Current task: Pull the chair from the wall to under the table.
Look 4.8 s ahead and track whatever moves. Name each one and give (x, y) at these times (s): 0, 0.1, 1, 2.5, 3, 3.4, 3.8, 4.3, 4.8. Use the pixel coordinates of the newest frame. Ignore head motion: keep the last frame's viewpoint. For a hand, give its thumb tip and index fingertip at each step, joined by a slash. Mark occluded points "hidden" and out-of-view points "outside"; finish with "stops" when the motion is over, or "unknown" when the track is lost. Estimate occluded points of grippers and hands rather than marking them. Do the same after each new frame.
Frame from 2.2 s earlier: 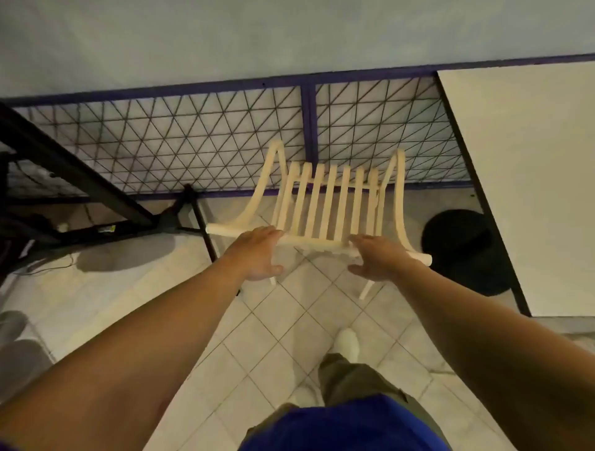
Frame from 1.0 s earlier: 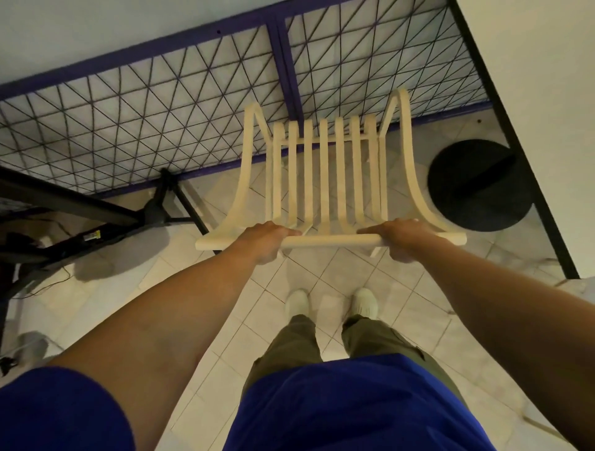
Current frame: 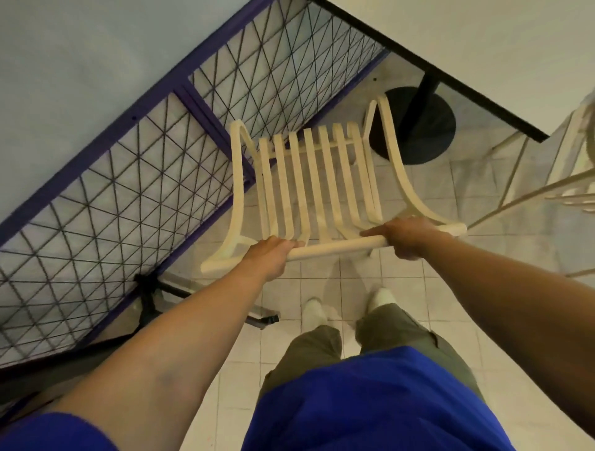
cream slatted armchair: (316, 197) (318, 197) (316, 193) (325, 186) (331, 187) (326, 181) (329, 171) (326, 162) (327, 164)
left hand: (277, 258)/(304, 239) (281, 259)/(304, 239) (269, 262)/(301, 238) (255, 217)/(289, 214) (256, 221)/(287, 215) (253, 215)/(290, 211) (249, 194)/(286, 195) (249, 182)/(284, 187) (242, 178)/(282, 184)
right hand: (392, 247)/(362, 228) (393, 247)/(362, 226) (401, 247)/(369, 229) (370, 269)/(354, 244) (368, 272)/(351, 244) (373, 269)/(355, 239) (361, 259)/(346, 230) (336, 253)/(336, 227) (337, 254)/(333, 229)

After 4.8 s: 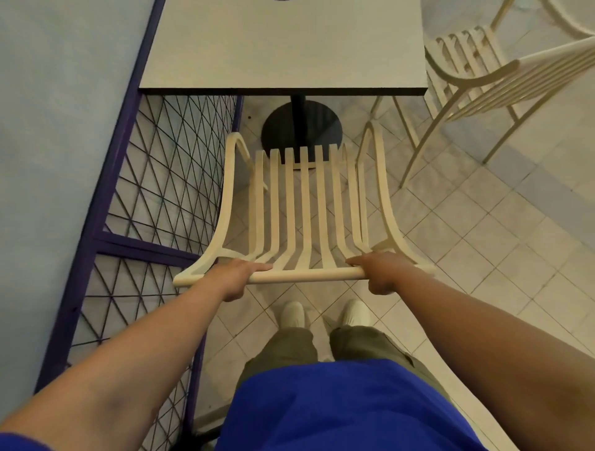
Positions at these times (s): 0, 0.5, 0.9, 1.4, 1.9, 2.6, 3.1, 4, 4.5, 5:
cream slatted armchair: (305, 218) (294, 222) (287, 223) (281, 225) (279, 226) (278, 226) (272, 228) (383, 154) stops
left hand: (237, 283)/(273, 260) (212, 286)/(254, 264) (201, 286)/(244, 268) (196, 289)/(235, 271) (190, 290)/(234, 270) (186, 290)/(229, 271) (179, 296)/(222, 276) (218, 297)/(221, 278) (276, 274)/(274, 261) (415, 297)/(406, 277)
right hand: (370, 282)/(348, 264) (346, 292)/(326, 275) (336, 294)/(316, 277) (321, 299)/(306, 274) (320, 298)/(293, 272) (316, 298)/(289, 271) (307, 306)/(283, 277) (280, 308)/(290, 278) (329, 274)/(335, 268) (448, 307)/(452, 300)

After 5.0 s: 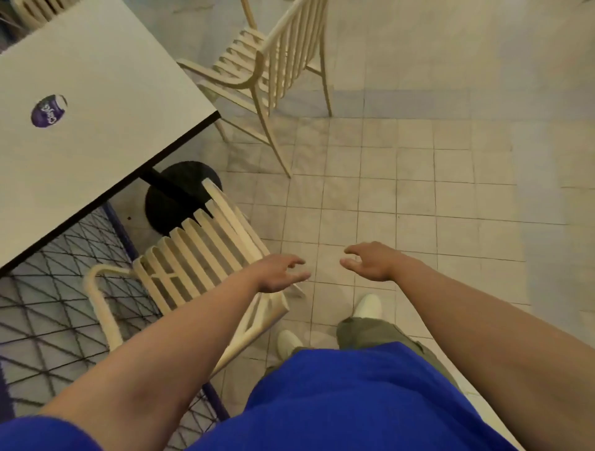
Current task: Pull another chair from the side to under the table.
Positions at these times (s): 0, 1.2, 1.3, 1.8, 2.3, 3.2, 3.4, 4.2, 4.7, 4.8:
cream slatted armchair: (265, 65) (265, 65) (265, 65) (265, 65) (265, 65) (269, 62) (268, 60) stops
left hand: (312, 273)/(303, 260) (359, 85)/(344, 94) (358, 74)/(342, 84) (372, 17)/(350, 35) outside/(285, 5) (285, 41)/(287, 26) (289, 37)/(290, 21) (316, 8)/outside stops
right hand: (339, 259)/(346, 248) (380, 83)/(379, 82) (380, 68)/(378, 68) (381, 0)/(368, 4) outside outside/(306, 5) outside/(308, 1) outside outside outside

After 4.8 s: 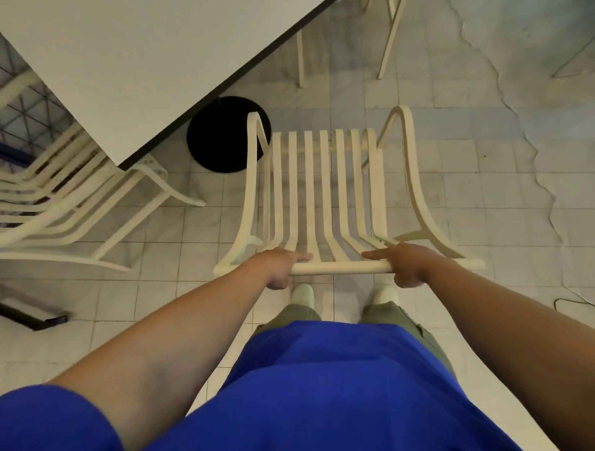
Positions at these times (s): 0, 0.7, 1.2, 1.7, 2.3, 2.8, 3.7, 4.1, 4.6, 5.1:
cream slatted armchair: (325, 203) (329, 200) (329, 200) (327, 200) (329, 201) (333, 193) (333, 194) (334, 198) (338, 203) (329, 197)
left hand: (280, 276)/(312, 252) (293, 278)/(326, 253) (333, 285)/(354, 252) (353, 288)/(359, 251) (344, 286)/(360, 250) (370, 274)/(380, 234) (380, 272)/(389, 232) (389, 280)/(394, 238) (384, 298)/(391, 252) (365, 284)/(380, 240)
right hand: (399, 274)/(364, 250) (412, 261)/(375, 245) (439, 237)/(399, 230) (442, 231)/(404, 225) (447, 227)/(407, 223) (461, 201)/(422, 202) (470, 190)/(430, 194) (472, 191)/(431, 197) (485, 192)/(444, 196) (471, 185)/(431, 189)

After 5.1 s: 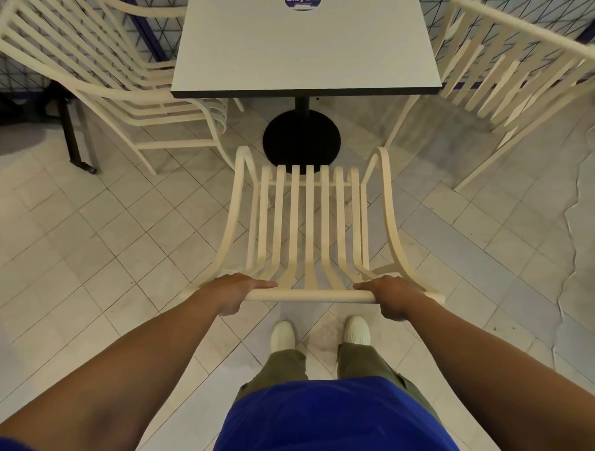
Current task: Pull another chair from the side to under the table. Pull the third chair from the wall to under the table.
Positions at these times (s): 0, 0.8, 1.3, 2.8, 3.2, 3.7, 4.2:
left hand: (231, 299)/(276, 280) (279, 320)/(279, 282) (326, 299)/(318, 270) (565, 186)/(527, 176) (557, 114)/(522, 108) (542, 16)/(530, 6) (493, 28)/(504, 31)
right hand: (384, 305)/(354, 281) (348, 312)/(353, 280) (362, 292)/(368, 274) (585, 184)/(570, 178) (582, 110)/(565, 105) (567, 33)/(567, 26) (569, 62)/(551, 55)

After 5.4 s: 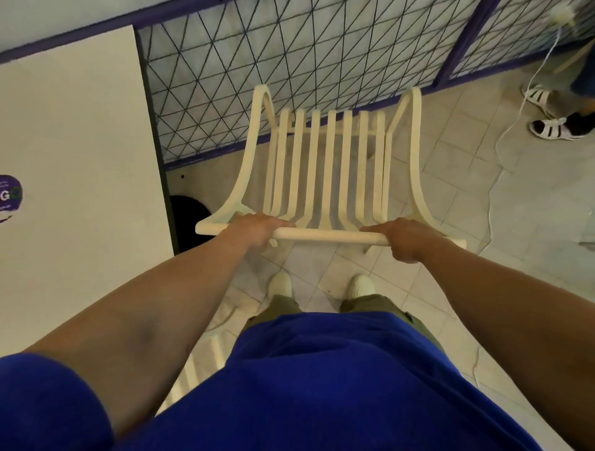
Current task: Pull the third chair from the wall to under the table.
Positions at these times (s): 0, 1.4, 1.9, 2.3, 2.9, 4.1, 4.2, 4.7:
cream slatted armchair: (327, 181) (325, 190) (329, 188) (327, 189) (320, 195) (326, 194) stops
left hand: (265, 238)/(296, 222) (282, 267)/(311, 239) (305, 269)/(328, 237) (345, 276)/(355, 238) (358, 274)/(364, 236) (386, 273)/(378, 231) (392, 270)/(382, 228) (413, 254)/(394, 214)
right hand: (393, 247)/(362, 224) (408, 240)/(371, 225) (425, 229)/(387, 216) (448, 196)/(405, 199) (446, 185)/(414, 184) (449, 160)/(409, 177) (447, 154)/(409, 173) (444, 129)/(411, 152)

